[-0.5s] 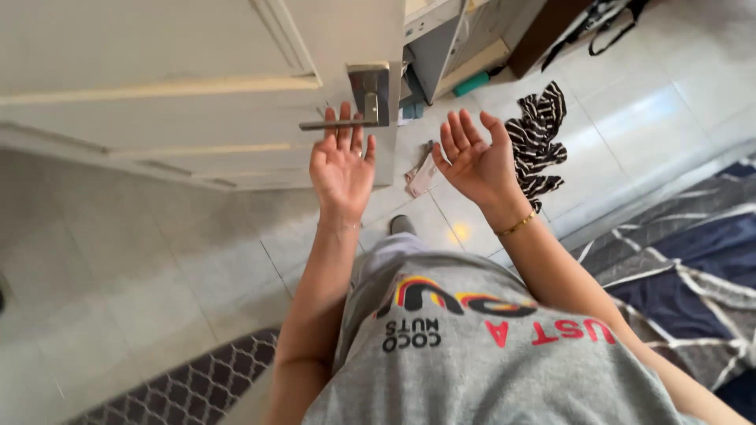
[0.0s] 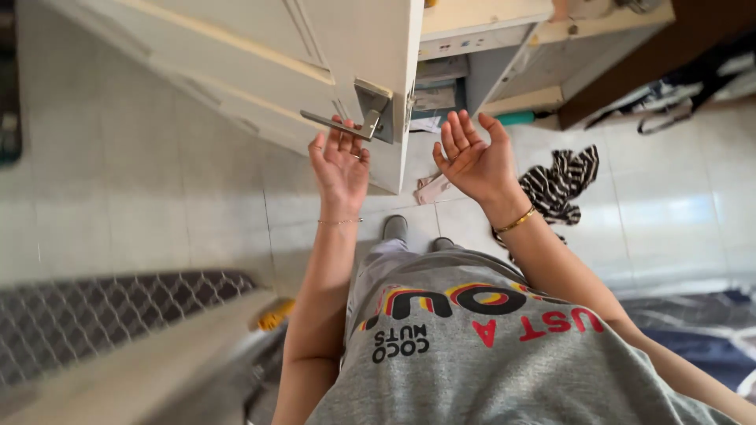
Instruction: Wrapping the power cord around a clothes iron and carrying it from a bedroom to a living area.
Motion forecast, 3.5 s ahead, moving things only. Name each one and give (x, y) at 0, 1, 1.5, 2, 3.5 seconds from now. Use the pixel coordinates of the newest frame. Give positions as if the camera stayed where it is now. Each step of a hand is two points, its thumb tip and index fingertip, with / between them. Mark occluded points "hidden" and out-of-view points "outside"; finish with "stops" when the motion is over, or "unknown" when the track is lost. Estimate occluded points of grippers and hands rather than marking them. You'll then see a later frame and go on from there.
white panel door with metal lever handle: (283, 77) (208, 295) (138, 356) (83, 345) (171, 363)
left hand: (320, 133)/(338, 119) (266, 353)/(266, 328) (219, 403)/(216, 377) (186, 409)/(179, 384) outside
right hand: (480, 116)/(469, 116) (263, 259)/(263, 266) (167, 328)/(173, 330) (87, 358)/(95, 355) outside

